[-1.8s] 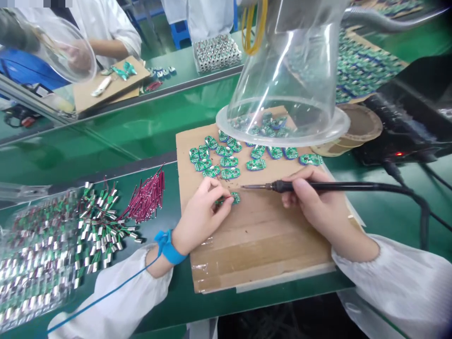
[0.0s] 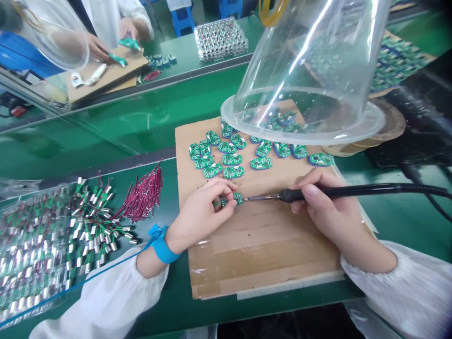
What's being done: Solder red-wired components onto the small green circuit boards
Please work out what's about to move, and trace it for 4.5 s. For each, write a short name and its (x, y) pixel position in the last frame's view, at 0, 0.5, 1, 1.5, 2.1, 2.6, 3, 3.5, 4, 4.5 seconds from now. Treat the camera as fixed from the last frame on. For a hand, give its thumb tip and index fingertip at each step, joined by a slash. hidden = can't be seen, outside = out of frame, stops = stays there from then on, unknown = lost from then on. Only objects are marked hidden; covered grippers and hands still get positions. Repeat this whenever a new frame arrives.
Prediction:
black soldering iron: (304, 194) (302, 197) (305, 193) (305, 193) (302, 194) (302, 195) (304, 190) (308, 188) (316, 187) (327, 179)
small green circuit board: (235, 199) (235, 199) (235, 199) (236, 200) (235, 199) (235, 199) (235, 200) (234, 201) (163, 172) (44, 135)
left hand: (232, 202)/(231, 206) (232, 202)/(231, 206) (231, 204)/(231, 204) (232, 196)/(231, 203) (231, 200)/(230, 204) (231, 200)/(230, 203) (231, 199)/(229, 203) (229, 199)/(228, 203) (152, 180)/(157, 167) (226, 190)/(234, 179)
right hand: (302, 186)/(298, 192) (292, 189)/(292, 197) (304, 183)/(299, 191) (299, 184)/(296, 192) (294, 185)/(292, 193) (292, 187)/(291, 194) (298, 183)/(296, 192) (301, 180)/(298, 187) (303, 176)/(301, 190) (316, 172)/(307, 168)

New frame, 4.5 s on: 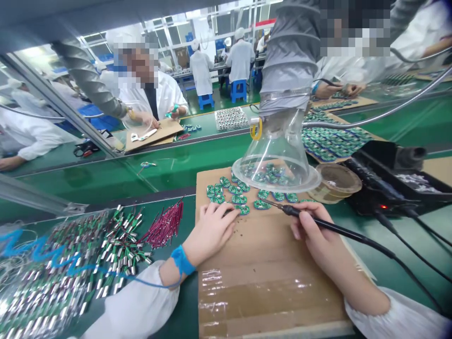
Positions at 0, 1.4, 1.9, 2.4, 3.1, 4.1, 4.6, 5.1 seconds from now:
black soldering iron: (311, 218) (277, 244) (264, 244) (304, 234) (308, 233) (305, 240) stops
small green circuit board: (242, 209) (254, 241) (249, 236) stops
left hand: (235, 224)/(242, 215) (225, 236)/(230, 229) (238, 243)/(236, 248) (240, 240)/(238, 247) (240, 239)/(239, 244) (239, 244)/(237, 250) stops
right hand: (302, 212)/(296, 209) (263, 250)/(254, 235) (249, 246)/(243, 232) (286, 231)/(285, 216) (291, 230)/(290, 226) (287, 235)/(288, 238) stops

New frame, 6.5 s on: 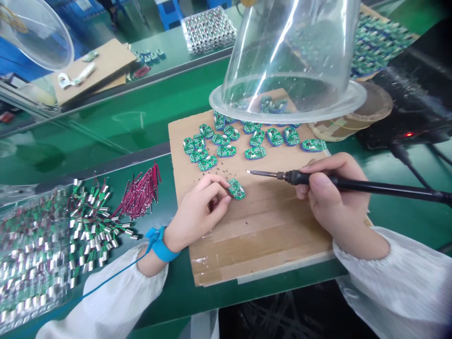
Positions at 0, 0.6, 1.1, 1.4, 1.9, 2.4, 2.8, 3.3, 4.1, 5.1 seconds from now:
black soldering iron: (328, 182) (328, 184) (325, 182) (321, 183) (317, 185) (308, 191) (318, 185) (317, 185) (314, 187) (309, 191)
small green circuit board: (237, 189) (239, 194) (241, 193) (241, 194) (241, 194) (243, 196) (243, 197) (246, 193) (241, 194) (238, 191)
right hand: (310, 176)/(309, 174) (304, 177)/(303, 174) (301, 177)/(301, 174) (295, 178)/(295, 175) (289, 180)/(287, 177) (277, 190)/(277, 185) (292, 180)/(291, 175) (289, 181)/(290, 176) (285, 181)/(285, 177) (276, 189)/(277, 183)

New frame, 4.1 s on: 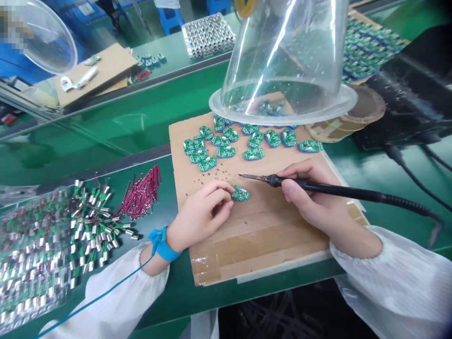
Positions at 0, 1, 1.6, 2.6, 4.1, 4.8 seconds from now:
right hand: (283, 181)/(282, 177) (275, 189)/(275, 183) (275, 188)/(274, 182) (275, 186)/(275, 183) (289, 180)/(291, 174) (275, 189)/(275, 182)

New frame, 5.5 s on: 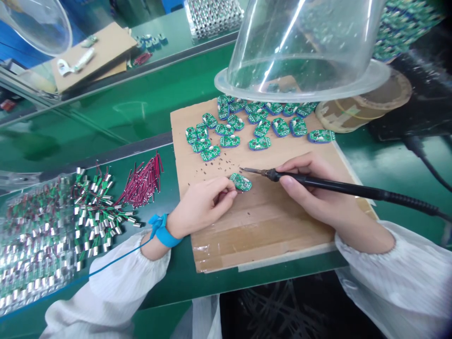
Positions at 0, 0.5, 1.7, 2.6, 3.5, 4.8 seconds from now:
black soldering iron: (316, 182) (317, 183) (332, 179) (344, 176) (329, 169) (322, 174)
short red wire: hidden hidden (228, 186) (231, 175) (225, 175) (228, 181)
left hand: (233, 195)/(233, 197) (233, 194)/(234, 196) (230, 191)/(232, 189) (225, 181)/(225, 181) (219, 179)/(218, 184) (225, 188)/(224, 194)
right hand: (280, 181)/(280, 172) (280, 182)/(280, 172) (299, 174)/(301, 166) (316, 171)/(319, 164) (299, 168)/(298, 154) (287, 172)/(290, 158)

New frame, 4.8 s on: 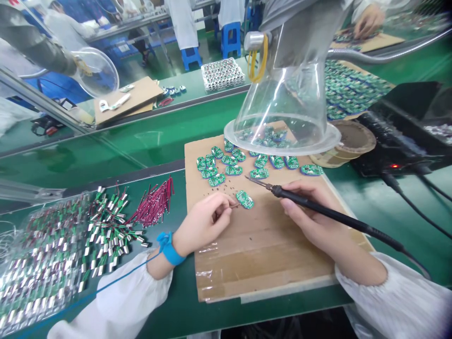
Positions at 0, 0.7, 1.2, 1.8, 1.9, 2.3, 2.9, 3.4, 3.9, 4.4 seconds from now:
black soldering iron: (311, 204) (301, 212) (321, 199) (305, 209) (298, 211) (277, 213) (281, 210) (277, 211) (269, 224) (267, 215)
small green circuit board: (245, 200) (245, 200) (245, 200) (258, 209) (257, 209) (255, 206) (260, 201) (257, 198) (247, 202) (248, 203)
small green circuit board: (217, 179) (217, 179) (230, 202) (238, 210) (238, 208) (234, 203) (236, 230) (241, 235) (244, 225) (238, 214)
small green circuit board: (209, 172) (209, 172) (226, 191) (235, 196) (234, 195) (224, 194) (239, 209) (249, 218) (240, 214) (232, 201)
left hand: (229, 212)/(228, 218) (201, 185)/(202, 187) (218, 202)/(219, 204) (227, 221)/(230, 226) (227, 218)/(230, 222) (220, 205)/(224, 205) (231, 232)/(235, 237) (236, 244)/(242, 243) (226, 216)/(233, 213) (220, 217)/(227, 219)
right hand: (282, 201)/(284, 189) (274, 209)/(272, 198) (295, 197)/(303, 181) (280, 203)/(273, 191) (272, 207)/(267, 194) (263, 212)/(252, 199) (265, 206)/(257, 194) (262, 205)/(251, 195) (254, 221)/(242, 208) (254, 212)/(242, 198)

